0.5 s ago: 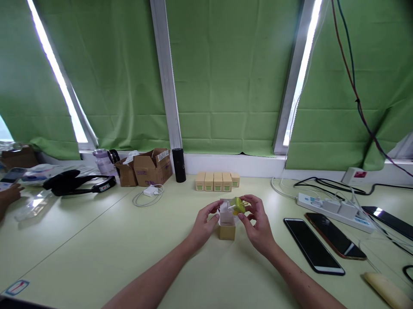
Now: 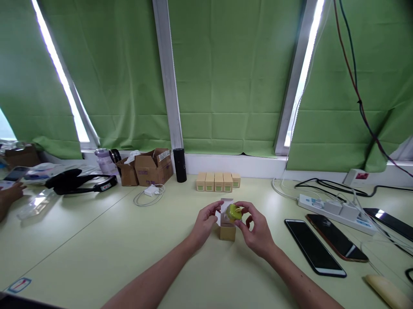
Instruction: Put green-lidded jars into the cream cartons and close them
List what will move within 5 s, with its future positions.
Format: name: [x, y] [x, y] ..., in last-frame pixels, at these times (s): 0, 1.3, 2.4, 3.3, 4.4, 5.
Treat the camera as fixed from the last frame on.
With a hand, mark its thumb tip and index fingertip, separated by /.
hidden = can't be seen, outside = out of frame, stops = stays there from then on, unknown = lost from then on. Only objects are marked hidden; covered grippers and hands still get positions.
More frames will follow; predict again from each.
green-lidded jar: [234, 213] [227, 223] [228, 225] [228, 225] [228, 225] hidden
right hand: [238, 221]/[236, 208] [234, 219]/[230, 223] [235, 218]/[229, 222] [244, 210]/[242, 206] [237, 215]/[238, 207] [232, 218]/[234, 209]

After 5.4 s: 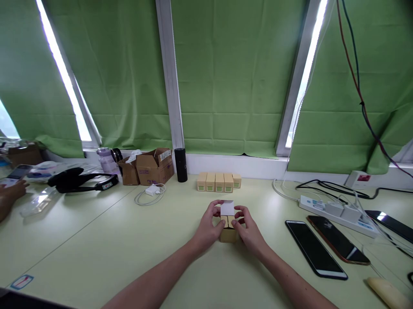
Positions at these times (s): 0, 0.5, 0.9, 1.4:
left hand: [225, 223]/[224, 204] [225, 221]/[222, 210] [227, 221]/[227, 218] [225, 221]/[226, 218]
right hand: [233, 219]/[234, 210] [233, 219]/[234, 210] [234, 219]/[235, 210] [236, 222]/[234, 222]

